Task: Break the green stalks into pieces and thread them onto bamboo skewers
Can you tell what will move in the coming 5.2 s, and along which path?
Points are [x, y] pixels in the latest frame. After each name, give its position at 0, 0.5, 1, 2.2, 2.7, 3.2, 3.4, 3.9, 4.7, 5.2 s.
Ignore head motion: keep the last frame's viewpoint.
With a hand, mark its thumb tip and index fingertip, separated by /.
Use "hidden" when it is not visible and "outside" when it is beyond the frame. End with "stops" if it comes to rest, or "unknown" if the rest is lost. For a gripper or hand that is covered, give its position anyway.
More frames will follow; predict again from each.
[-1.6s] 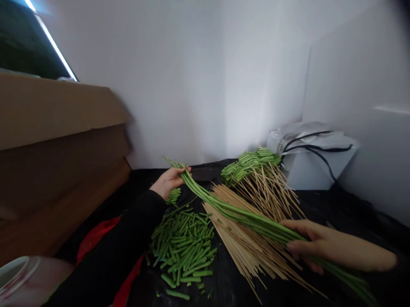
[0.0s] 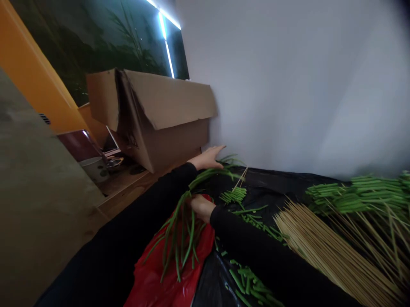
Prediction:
bunch of long green stalks: [188, 194] [184, 206] [183, 209] stops
single long green stalk: hidden [256, 139] hidden [371, 218] [389, 210] [408, 217] [403, 216] [406, 232] [397, 254] [383, 263]
left hand: [223, 165]/[227, 149] [193, 206]/[194, 201] [271, 200]/[276, 203] [282, 226]/[288, 234] [269, 213]/[267, 226] [253, 199]/[249, 214] [278, 223]/[277, 227] [271, 214]/[267, 218] [273, 217]/[269, 224] [277, 218]/[278, 238]
right hand: [181, 197]/[181, 198] [259, 123]/[253, 124] outside [312, 204]/[303, 206] [325, 201]/[320, 211] [316, 209]/[315, 218] [308, 211]/[313, 226] [302, 215]/[310, 228] [302, 219]/[306, 227] [285, 233]/[293, 242]

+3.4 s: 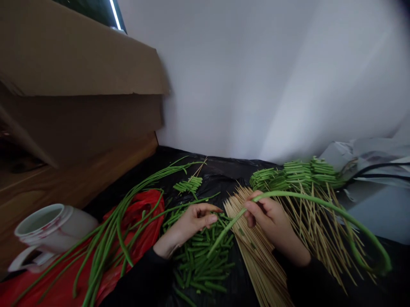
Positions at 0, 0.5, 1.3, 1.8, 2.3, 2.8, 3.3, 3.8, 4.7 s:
single long green stalk: [307, 198] [308, 211] [301, 230] [292, 239] [294, 235] [285, 246] [291, 230] [280, 244] [261, 243]
handful of green stalk pieces: hidden hidden [209, 223] [204, 219] [199, 215] [194, 211] [209, 232] [207, 230] [203, 228]
left hand: [220, 215]/[221, 218] [214, 208]/[212, 212] [216, 210]/[213, 218] [219, 211]/[220, 231] [228, 227]/[220, 236] [200, 194]/[200, 204] [219, 220]/[212, 225] [216, 211]/[217, 225] [213, 211]/[212, 222]
right hand: [244, 201]/[248, 215] [240, 205]/[246, 217] [239, 210]/[242, 217] [225, 226]/[231, 233] [234, 216]/[236, 218] [235, 229]/[248, 246] [237, 220]/[235, 224] [226, 236]/[231, 241] [223, 231]/[231, 240]

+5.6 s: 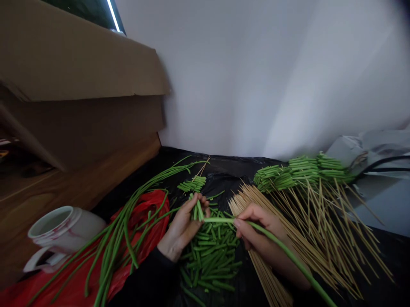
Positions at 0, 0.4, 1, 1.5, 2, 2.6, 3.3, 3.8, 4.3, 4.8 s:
single long green stalk: [275, 240] [280, 229] [273, 237] [261, 208] [255, 222] [247, 219] [235, 228] [224, 217] [228, 233] [228, 232]
handful of green stalk pieces: [198, 209] [214, 234] [207, 218] [214, 231] [215, 233] [211, 229] [215, 230] [208, 227] [214, 231] [212, 235]
left hand: [204, 196]/[204, 200] [231, 235]/[228, 238] [215, 209]/[218, 216] [230, 230]/[226, 230] [222, 215]/[222, 221] [221, 214]/[218, 215] [233, 240]/[227, 233] [213, 210]/[210, 212] [232, 241]/[228, 238] [228, 235]/[227, 238]
right hand: [233, 220]/[237, 229] [232, 223]/[238, 227] [227, 233]/[230, 237] [235, 216]/[239, 219] [228, 232]/[229, 234] [235, 220]/[238, 224] [234, 221]/[236, 225] [238, 224]/[238, 229] [234, 234]/[231, 241] [228, 226]/[232, 243]

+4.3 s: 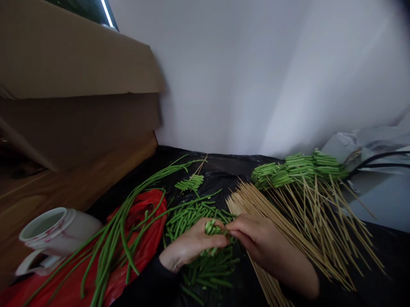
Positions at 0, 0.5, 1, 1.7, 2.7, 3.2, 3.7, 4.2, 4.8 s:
handful of green stalk pieces: [211, 229] [210, 234] [193, 215] [206, 220] hidden hidden hidden hidden hidden
pair of bamboo skewers: hidden hidden hidden hidden [255, 206] [246, 224] [249, 236] stops
short green stalk piece: hidden hidden hidden hidden [195, 201] [199, 202] [205, 205] [216, 211] [219, 216]
left hand: [229, 239]/[226, 237] [225, 233]/[225, 236] [203, 204]/[203, 208] [214, 222]/[214, 219] [196, 197]/[196, 191] [202, 203]/[201, 196] [208, 207]/[209, 200] [218, 218]/[216, 209] [220, 221]/[219, 213]
right hand: [231, 232]/[228, 239] [226, 224]/[229, 241] [219, 245]/[212, 239] [268, 209]/[266, 211] [270, 208]/[258, 195] [274, 235]/[252, 218] [246, 226]/[236, 212] [242, 237]/[235, 221] [241, 239]/[235, 223]

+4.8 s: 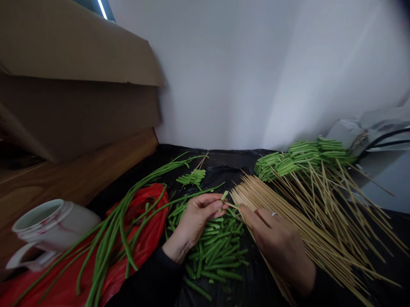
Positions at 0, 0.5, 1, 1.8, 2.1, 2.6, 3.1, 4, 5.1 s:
pair of bamboo skewers: [256, 222] [258, 221] [259, 223] [259, 227] [259, 228] [258, 231] [260, 226] [258, 231] [260, 215]
short green stalk piece: [223, 200] [221, 198] [224, 199] [228, 205] [230, 206] [234, 208] [223, 200] [237, 211] [248, 208]
left hand: [224, 204]/[223, 198] [223, 202]/[220, 197] [225, 204]/[221, 199] [229, 210]/[225, 205] [230, 212]/[226, 206] [233, 215]/[229, 209] [224, 205]/[221, 199] [238, 217]/[234, 212] [210, 217]/[210, 215]
right hand: [247, 223]/[241, 207] [250, 221]/[242, 207] [252, 221]/[242, 207] [252, 223]/[243, 224] [252, 224]/[247, 233] [247, 225]/[245, 234] [255, 223]/[246, 216] [252, 227]/[243, 225] [258, 215]/[253, 217]

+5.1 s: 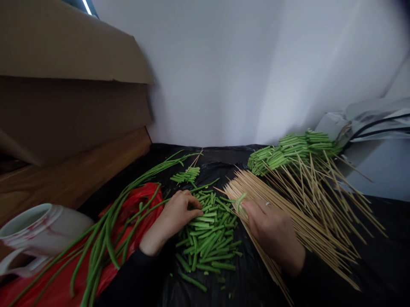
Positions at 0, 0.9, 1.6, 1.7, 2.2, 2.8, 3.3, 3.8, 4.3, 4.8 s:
pair of bamboo skewers: [250, 208] [243, 212] [244, 214] [244, 214] [243, 218] [242, 221] [245, 211] [248, 208] [246, 207] [244, 211]
short green stalk piece: [239, 202] [235, 207] [234, 208] [235, 208] [233, 212] [230, 215] [234, 207] [238, 202] [239, 204] [235, 207]
short green stalk piece: hidden [203, 192] [207, 194] [208, 193] [210, 196] [222, 206] [229, 206] [234, 200] [234, 201] [230, 206]
left hand: [203, 212]/[202, 211] [205, 196]/[203, 193] [208, 199]/[206, 195] [209, 199]/[207, 195] [212, 202]/[209, 199] [224, 215]/[219, 209] [215, 204]/[214, 201] [206, 216]/[208, 213] [207, 196]/[206, 190] [206, 193]/[207, 191]
right hand: [248, 208]/[243, 210] [245, 214]/[236, 208] [245, 217]/[235, 209] [245, 217]/[235, 209] [243, 221]/[234, 213] [241, 225]/[230, 216] [244, 215]/[235, 210] [248, 209]/[240, 205] [248, 212]/[239, 206] [244, 215]/[235, 210]

